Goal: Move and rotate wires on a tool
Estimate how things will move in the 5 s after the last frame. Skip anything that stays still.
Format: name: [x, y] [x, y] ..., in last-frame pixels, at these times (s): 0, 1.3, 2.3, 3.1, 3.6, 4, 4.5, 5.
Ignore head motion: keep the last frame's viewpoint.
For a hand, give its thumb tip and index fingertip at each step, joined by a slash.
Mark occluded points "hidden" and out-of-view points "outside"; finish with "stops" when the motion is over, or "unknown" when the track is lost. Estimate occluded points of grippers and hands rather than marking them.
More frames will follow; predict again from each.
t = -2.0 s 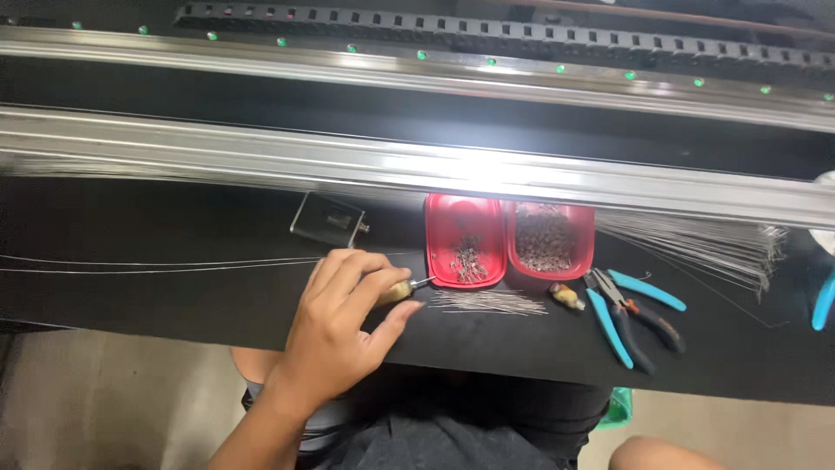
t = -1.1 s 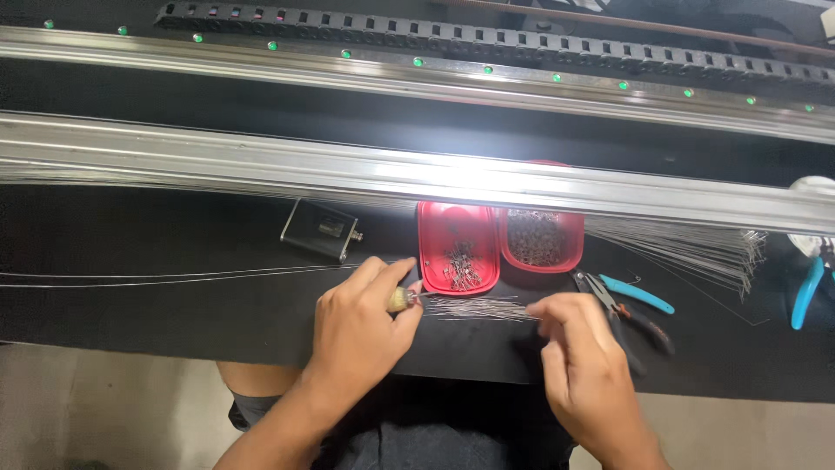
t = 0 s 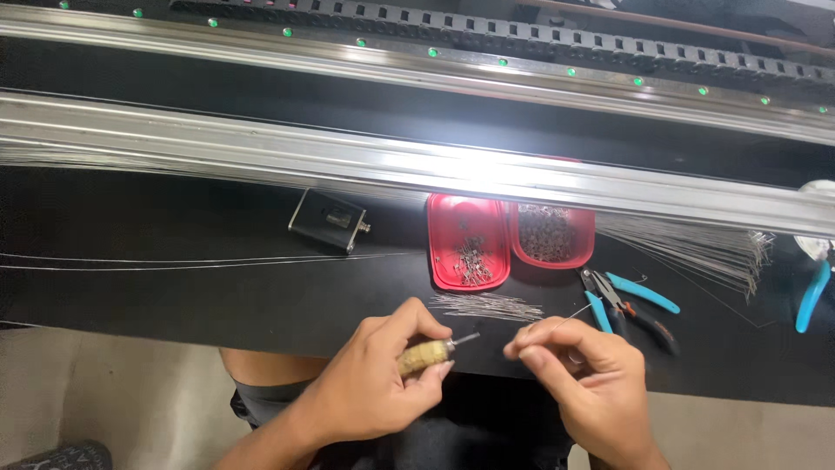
wooden-handled mandrel tool with metal rod: [431, 354] [419, 391] [443, 397] [452, 400] [444, 390] [442, 389] [404, 294] [409, 341]
short wooden-handled winding tool: [571, 356] [513, 359] [497, 398] [499, 391] [493, 380] [523, 375] [535, 364] [546, 355]
short thin wire: [564, 321] [447, 360] [485, 414] [480, 416] [464, 372] [461, 383] hidden hidden
left hand: [443, 368]/[440, 347] [424, 402]/[436, 377] [454, 418]/[459, 354] [458, 411]/[470, 393] [447, 406]/[446, 388] [440, 404]/[446, 377] [407, 304]/[439, 245] [422, 352]/[411, 338]
right hand: [526, 349]/[524, 351] [490, 368]/[486, 340] [494, 406]/[490, 383] [511, 388]/[485, 382] [491, 385]/[489, 371] [521, 387]/[526, 360] [487, 319]/[486, 298] [503, 314]/[501, 310]

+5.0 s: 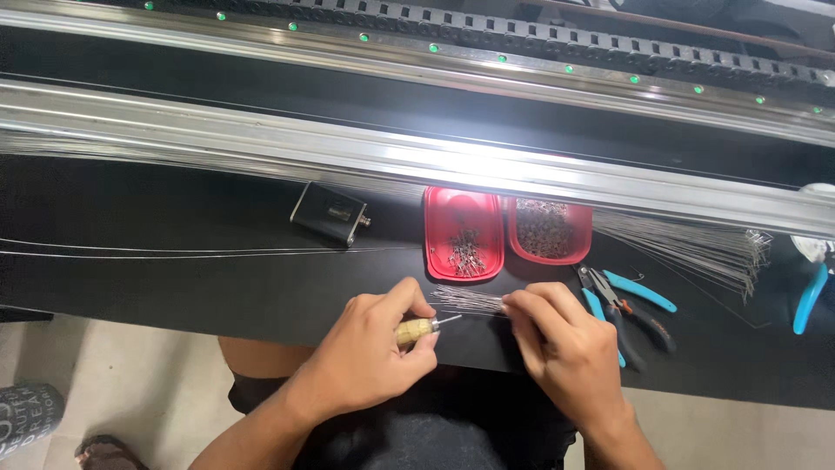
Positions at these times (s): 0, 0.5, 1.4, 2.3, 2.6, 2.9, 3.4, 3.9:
wooden-handled mandrel tool with metal rod: [417, 329] [423, 333] [469, 383] [451, 382] [454, 388] [456, 385] [455, 375] [468, 376]
short wooden-handled winding tool: [552, 345] [562, 338] [520, 347] [496, 381] [496, 384] [499, 378] [501, 374] [507, 368]
short thin wire: hidden [516, 314] [486, 331] [473, 382] [479, 360] [485, 417] [476, 369] [488, 386]
left hand: [430, 341]/[420, 326] [439, 351]/[435, 329] [469, 390]/[505, 358] [459, 399]/[468, 383] [454, 400]/[450, 402] [460, 402]/[476, 377] [457, 393]/[464, 368] [464, 392]/[485, 370]
right hand: [512, 307]/[510, 302] [525, 316]/[523, 316] [485, 352]/[491, 357] [512, 372]/[486, 350] [518, 377]/[503, 392] [520, 372]/[522, 392] [494, 384]/[493, 361] [531, 362]/[518, 384]

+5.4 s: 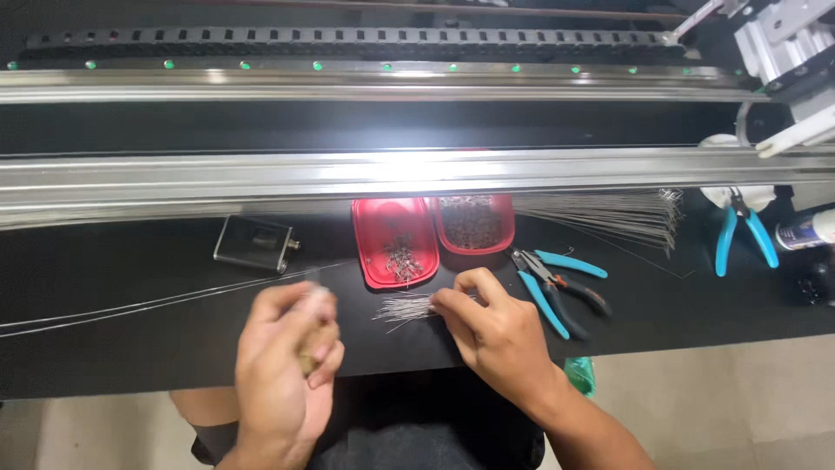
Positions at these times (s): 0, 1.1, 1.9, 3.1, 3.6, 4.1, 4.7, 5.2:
wooden-handled mandrel tool with metal rod: [309, 346] [401, 385] [393, 381] [406, 386] [407, 379] [376, 321] hidden hidden
short wooden-handled winding tool: hidden [471, 351] [460, 369] [449, 366] [453, 362] [504, 308] [505, 323] [506, 336]
short thin wire: hidden [437, 335] [414, 375] [436, 396] [427, 363] [396, 307] hidden hidden
left hand: [315, 301]/[307, 293] [412, 403]/[408, 377] [401, 401]/[408, 382] [413, 397]/[427, 378] [413, 391]/[411, 378] [382, 334]/[393, 311] unknown
right hand: [440, 304]/[437, 298] [432, 350]/[436, 361] [463, 380]/[468, 370] [457, 364]/[461, 369] [452, 364]/[458, 360] [498, 324]/[482, 305] [448, 311]/[448, 304] [473, 311]/[470, 310]

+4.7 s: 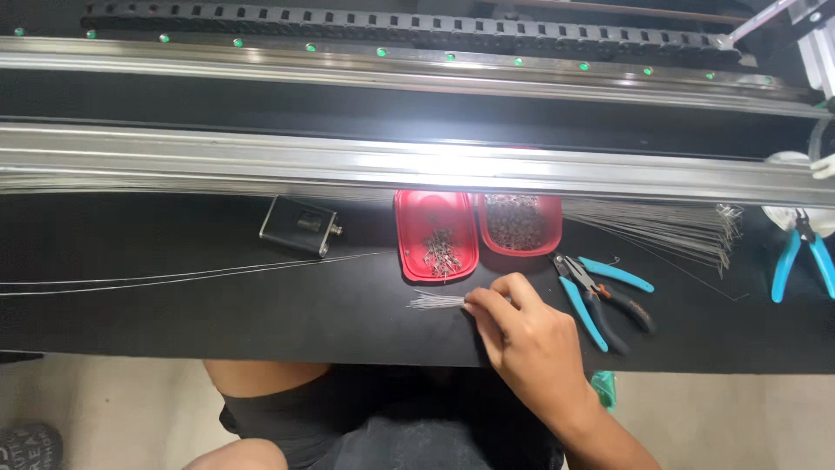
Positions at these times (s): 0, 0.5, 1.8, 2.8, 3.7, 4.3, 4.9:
wooden-handled mandrel tool with metal rod: hidden hidden [440, 403] [400, 368] [430, 370] [433, 369] [405, 320]
short wooden-handled winding tool: [530, 323] [530, 336] [508, 359] [465, 374] [477, 360] [481, 358] [532, 312]
short thin wire: hidden [484, 305] [462, 373] [449, 383] [459, 398] [460, 368] [426, 309]
right hand: [472, 306]/[473, 299] [498, 308]/[495, 307] [462, 353]/[467, 362] [484, 372]/[467, 356] [474, 372]/[475, 346] [480, 370]/[476, 333] [517, 333]/[516, 314]

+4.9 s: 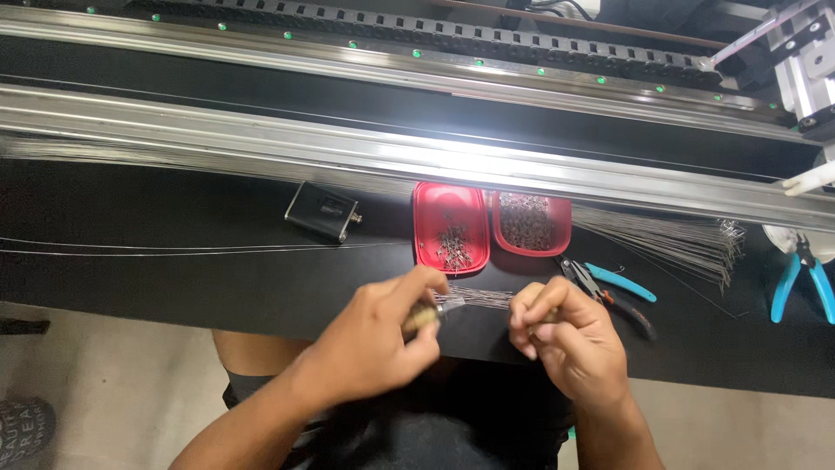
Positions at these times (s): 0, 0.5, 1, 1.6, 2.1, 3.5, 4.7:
wooden-handled mandrel tool with metal rod: [424, 316] [404, 275] [427, 342] [441, 361] [444, 370] [449, 365] [445, 359]
short wooden-handled winding tool: [548, 317] hidden hidden [513, 350] [512, 334] [492, 358] [523, 343]
short thin wire: hidden hidden [496, 340] [472, 328] [463, 366] [474, 347] [465, 356]
left hand: [429, 331]/[444, 297] [408, 290]/[425, 241] [436, 359]/[438, 340] [451, 381]/[449, 348] [447, 388]/[460, 364] [455, 386]/[463, 366] [444, 372]/[450, 346]
right hand: [532, 337]/[531, 318] [489, 298]/[486, 294] [508, 330]/[502, 329] [470, 342]/[472, 354] [504, 341]/[490, 319] [503, 366]/[487, 355] [531, 353]/[531, 335]

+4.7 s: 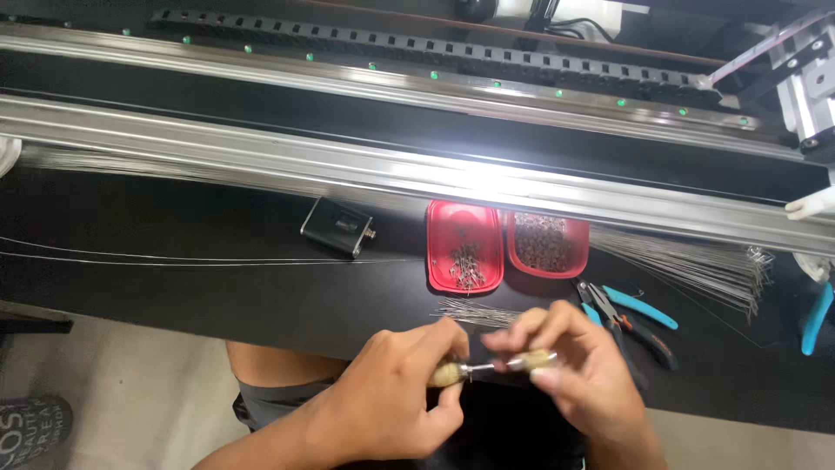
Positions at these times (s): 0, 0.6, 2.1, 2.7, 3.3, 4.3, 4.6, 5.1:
wooden-handled mandrel tool with metal rod: [449, 373] [417, 305] [452, 399] [437, 386] [447, 396] [457, 392] [458, 391] [474, 379]
short wooden-handled winding tool: [527, 359] hidden [517, 353] [503, 378] [492, 393] [502, 384] [503, 383] [501, 376]
short thin wire: hidden hidden [478, 357] [461, 403] [484, 446] [480, 413] [481, 402] [480, 378]
left hand: [448, 387]/[454, 360] [422, 319]/[436, 286] [450, 402]/[464, 394] [445, 408]/[451, 394] [457, 415]/[466, 395] [458, 402]/[471, 394] [463, 401]/[476, 387] [461, 371]/[453, 382]
right hand: [535, 369]/[536, 352] [496, 321]/[500, 315] [482, 346]/[484, 354] [506, 390]/[499, 376] [501, 391]/[483, 371] [517, 390]/[504, 381] [518, 382]/[513, 382] [516, 354]/[501, 401]

